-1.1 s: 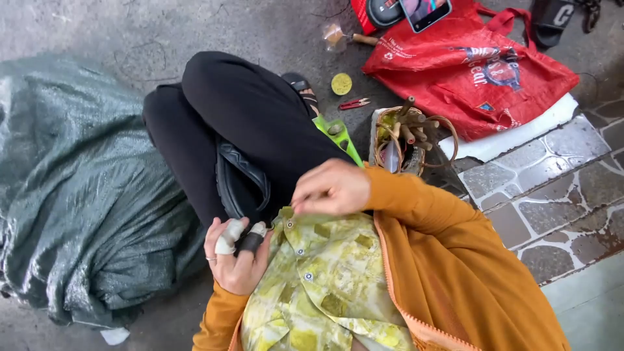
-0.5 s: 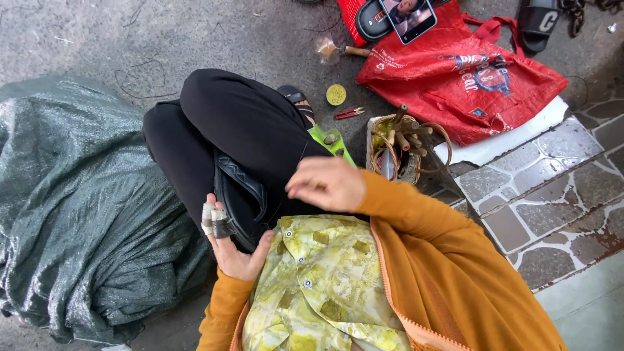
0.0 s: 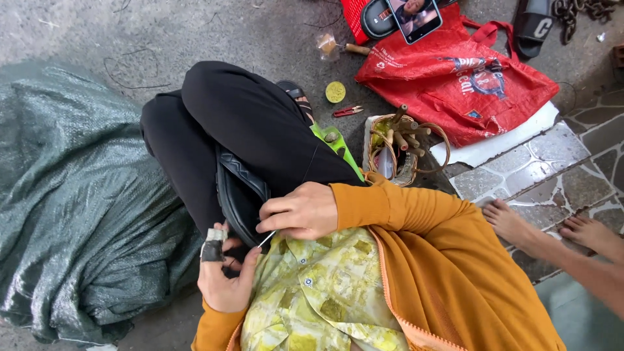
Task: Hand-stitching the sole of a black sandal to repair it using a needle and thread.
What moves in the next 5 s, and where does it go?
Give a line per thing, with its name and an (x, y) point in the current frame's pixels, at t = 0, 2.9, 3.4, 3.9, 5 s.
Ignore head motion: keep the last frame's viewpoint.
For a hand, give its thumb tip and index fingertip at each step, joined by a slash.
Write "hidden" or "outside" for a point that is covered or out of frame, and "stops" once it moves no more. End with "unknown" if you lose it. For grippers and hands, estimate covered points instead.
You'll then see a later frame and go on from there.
black thong sandal: (241, 198) hidden hidden (246, 189) (250, 184)
wooden-handled stitching awl: (272, 234) (275, 164) (275, 163) (276, 164) (283, 170)
right hand: (279, 229)/(259, 228) (256, 173)/(248, 165) (256, 172)/(248, 164) (256, 172)/(248, 164) (264, 178)/(254, 171)

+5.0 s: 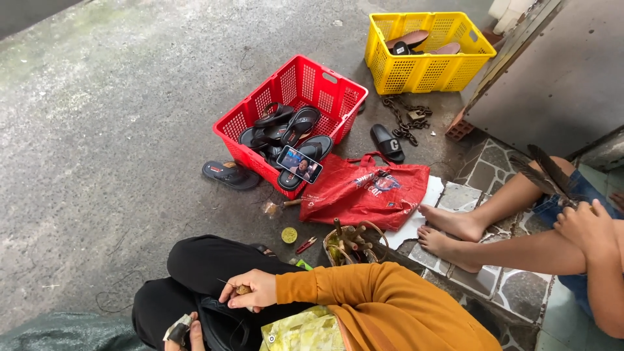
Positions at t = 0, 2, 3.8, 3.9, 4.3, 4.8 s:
black thong sandal: (226, 325) hidden (232, 286) (230, 292) (233, 296) (232, 301)
right hand: (230, 303)/(222, 301) (222, 300)/(215, 298) (258, 290)/(245, 290) (258, 293)/(245, 294) (258, 289)/(245, 284) (257, 294)/(241, 286)

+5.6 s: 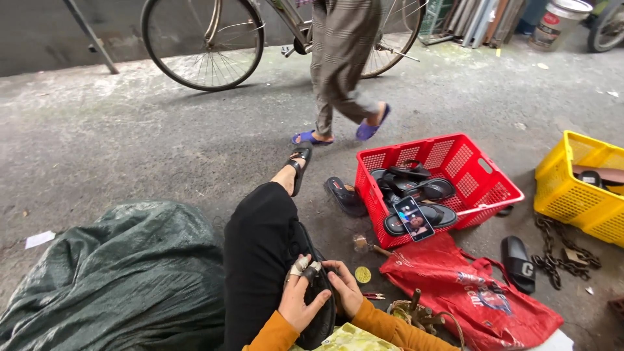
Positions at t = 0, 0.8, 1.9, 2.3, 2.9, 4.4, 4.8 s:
black thong sandal: (314, 283) (314, 287) (309, 283) (313, 278) (310, 287) (262, 281) (256, 293)
wooden-handled stitching awl: hidden hidden hidden hidden hidden (321, 294) (304, 328)
left hand: (328, 290)/(315, 262) (328, 290)/(316, 262) (330, 293)/(318, 263) (328, 292)/(320, 261) (319, 297)/(311, 269) (227, 300)/(215, 262) (204, 326)/(202, 289)
right hand: (330, 273)/(323, 265) (332, 272)/(324, 265) (336, 271)/(329, 264) (337, 267)/(331, 261) (322, 277)/(317, 269) (310, 303)/(304, 271) (301, 348)/(280, 312)

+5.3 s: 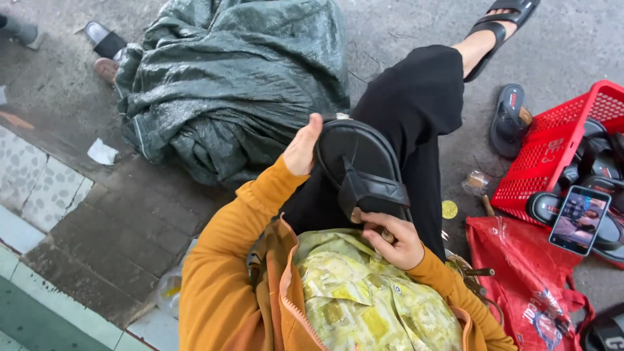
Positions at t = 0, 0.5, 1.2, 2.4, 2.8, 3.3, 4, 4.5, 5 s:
black thong sandal: (365, 175) (365, 171) (368, 173) (442, 160) (437, 162) (422, 163) (401, 152) (370, 167) (333, 147)
wooden-handled stitching awl: (386, 237) (392, 237) (393, 234) (406, 227) (400, 231) hidden hidden hidden hidden
left hand: (315, 117)/(350, 123) (321, 112)/(351, 119) (320, 114)/(348, 107) (446, 133)/(460, 95) (449, 128)/(453, 99) (413, 102)/(433, 104) (423, 108)/(430, 102) (418, 140)/(422, 110) (331, 153)/(325, 128)
right hand: (366, 234)/(362, 215) (373, 230)/(368, 220) (376, 229)/(370, 220) (389, 215)/(390, 205) (386, 219)/(384, 211) (382, 222)/(374, 216) (393, 226)/(385, 216) (387, 235)/(381, 221) (385, 178)/(382, 165)

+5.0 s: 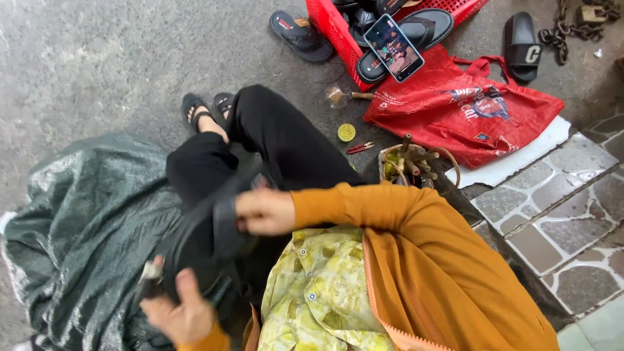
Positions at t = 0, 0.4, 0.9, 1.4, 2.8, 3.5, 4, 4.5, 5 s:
black thong sandal: (210, 234) (270, 217) (272, 210) (272, 210) (269, 210) (272, 206) (281, 193) (276, 192) (271, 195)
wooden-handled stitching awl: hidden hidden (269, 233) (260, 213) (259, 219) (264, 219) (254, 235) (247, 232) (260, 227)
thin black thread: hidden hidden hidden hidden hidden hidden hidden (219, 265) (274, 215)
left hand: (183, 273)/(157, 267) (287, 246)/(249, 226) (271, 264)/(264, 276) (178, 273)/(209, 264) (254, 245)/(224, 226) (252, 245)/(232, 226) (267, 243)/(244, 241) (259, 244)/(243, 236) (266, 230)/(255, 228)
right hand: (241, 226)/(227, 224) (276, 201)/(266, 195) (269, 233)/(263, 235) (252, 216)/(249, 218) (264, 223)/(244, 230) (269, 224)/(244, 229) (269, 231)/(251, 224) (261, 230)/(250, 223) (310, 171)/(329, 178)

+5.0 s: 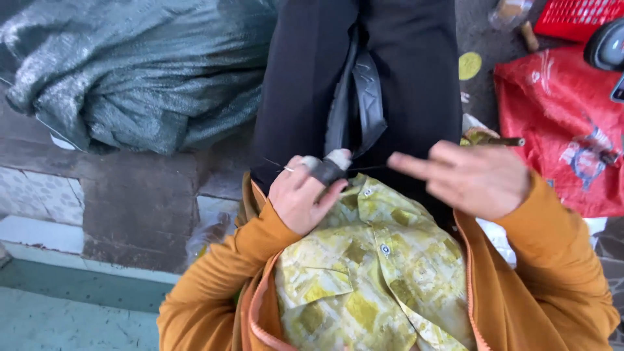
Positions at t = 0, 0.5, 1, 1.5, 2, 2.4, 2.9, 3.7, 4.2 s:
black thong sandal: (353, 102) (357, 108) (360, 101) (354, 109) (356, 112) (360, 111) (358, 105) (352, 102) (341, 80)
wooden-handled stitching awl: (341, 173) (356, 174) (375, 169) (509, 160) (418, 171) (367, 178) (386, 171) (349, 156) (334, 145)
thin black thread: (363, 169) (277, 170) (279, 159) (275, 159) (269, 158) hidden hidden hidden hidden
left hand: (344, 182)/(333, 167) (342, 197)/(329, 205) (365, 190)/(353, 191) (339, 198)/(321, 204) (334, 202)/(328, 197) (327, 188)/(309, 194) (327, 181)/(312, 171) (334, 180)/(312, 119) (317, 155)/(293, 106)
right hand: (447, 156)/(460, 189) (378, 177)/(365, 171) (387, 171)/(380, 166) (502, 161)/(505, 154) (436, 215)/(425, 207) (370, 183)/(352, 161) (370, 172)/(366, 175) (367, 160)/(342, 152) (360, 149)/(330, 138)

